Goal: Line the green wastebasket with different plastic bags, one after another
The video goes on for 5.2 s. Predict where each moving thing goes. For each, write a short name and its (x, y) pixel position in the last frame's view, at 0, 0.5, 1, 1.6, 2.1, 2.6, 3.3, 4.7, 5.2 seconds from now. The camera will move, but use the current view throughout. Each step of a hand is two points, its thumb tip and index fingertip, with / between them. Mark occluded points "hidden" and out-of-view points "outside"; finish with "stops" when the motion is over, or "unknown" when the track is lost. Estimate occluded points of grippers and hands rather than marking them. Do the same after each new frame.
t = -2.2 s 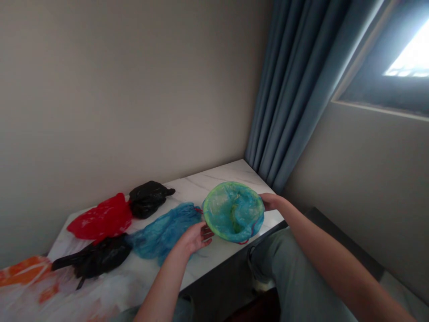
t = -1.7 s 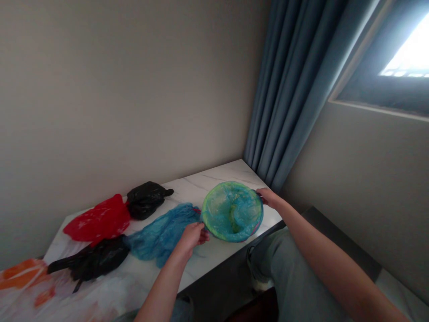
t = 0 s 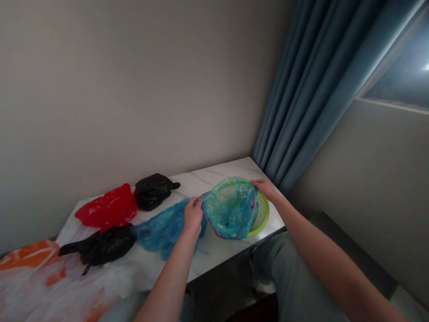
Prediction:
blue drawstring plastic bag: (230, 209) (229, 209) (228, 209) (228, 211) (229, 214) (228, 216) (232, 212) (230, 215) (224, 216)
left hand: (203, 197)/(201, 200) (210, 194)/(209, 194) (207, 193)/(207, 191) (210, 192)/(206, 190) (208, 218)/(200, 219) (208, 238)/(203, 241) (194, 204)/(192, 201) (195, 209)/(197, 205) (190, 205)/(187, 213)
right hand: (250, 182)/(251, 187) (251, 181)/(251, 186) (252, 181)/(249, 186) (253, 182)/(251, 187) (258, 180)/(257, 190) (243, 182)/(244, 185) (269, 190)/(269, 195) (252, 201)/(250, 201) (245, 211)/(240, 199)

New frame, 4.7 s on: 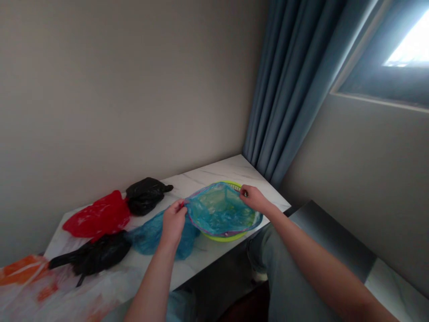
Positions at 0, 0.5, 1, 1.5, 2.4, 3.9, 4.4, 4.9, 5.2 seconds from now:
blue drawstring plastic bag: (223, 211) (217, 212) (213, 215) (214, 207) (222, 204) (210, 203) (219, 209) (220, 216) (221, 224)
left hand: (187, 209)/(190, 204) (183, 205)/(180, 213) (175, 198)/(175, 208) unknown
right hand: (243, 196)/(241, 197) (236, 206)/(232, 195) (235, 217)/(230, 214) (253, 180)/(255, 181) (265, 175)/(265, 169) (249, 178)/(252, 175) (253, 177)/(253, 176) (227, 196)/(225, 201) (217, 205)/(217, 208)

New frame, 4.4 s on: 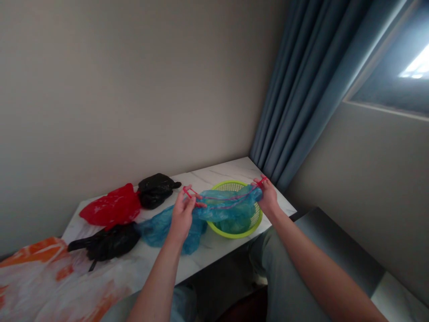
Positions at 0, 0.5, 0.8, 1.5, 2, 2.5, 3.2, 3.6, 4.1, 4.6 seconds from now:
blue drawstring plastic bag: (228, 207) (230, 214) (231, 222) (232, 222) (232, 220) (231, 221) (228, 221) (228, 220) (229, 207) (230, 208)
left hand: (196, 196)/(193, 187) (216, 206)/(222, 204) (226, 206)/(230, 205) (226, 204)/(227, 192) (229, 200)/(227, 203) (227, 202)/(225, 203) (226, 201)/(226, 204) (226, 203)/(226, 203) (196, 193)/(193, 191) (203, 194)/(202, 195)
right hand: (262, 178)/(262, 177) (236, 195)/(234, 199) (226, 203)/(226, 205) (227, 203)/(225, 208) (232, 197)/(231, 195) (230, 201)/(231, 197) (228, 206)/(222, 201) (227, 203)/(227, 206) (259, 186)/(259, 192) (246, 188)/(249, 194)

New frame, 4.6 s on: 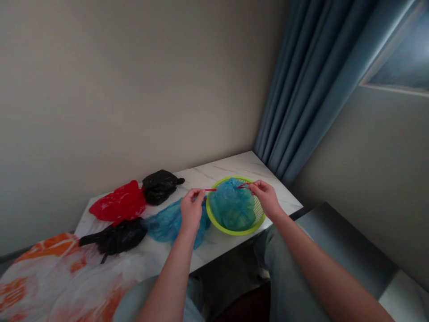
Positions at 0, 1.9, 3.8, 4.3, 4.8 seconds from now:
blue drawstring plastic bag: (233, 204) (187, 174) (123, 225) stops
white plastic bag with orange print: (52, 264) hidden hidden (207, 241) (221, 231)
left hand: (204, 190)/(204, 192) (43, 70)/(59, 72) unknown
right hand: (249, 185)/(252, 190) (266, 184)/(267, 183) (287, 183)/(290, 184) (238, 274)/(240, 235) (266, 225)/(266, 221)

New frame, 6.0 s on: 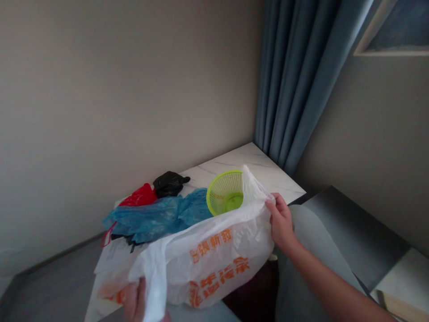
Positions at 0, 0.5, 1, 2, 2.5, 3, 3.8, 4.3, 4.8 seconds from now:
white plastic bag with orange print: (211, 255) (224, 247) (221, 185) (226, 198) (227, 205) (234, 200) (234, 192) stops
right hand: (267, 202)/(269, 203) (297, 205)/(304, 211) (322, 140)/(320, 144) (236, 210)/(232, 186) (231, 204)/(234, 204) (244, 203)/(247, 195) (254, 173)/(255, 176) unknown

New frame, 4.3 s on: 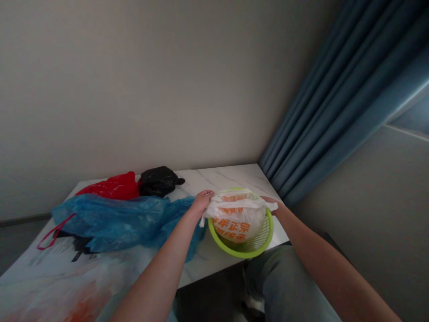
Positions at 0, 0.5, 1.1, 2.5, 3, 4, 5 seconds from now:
left hand: (214, 194)/(215, 195) (206, 210)/(208, 209) (218, 241)/(219, 215) (214, 239)/(216, 242) (200, 218)/(201, 215) (216, 218)/(218, 210) (213, 209)/(212, 211)

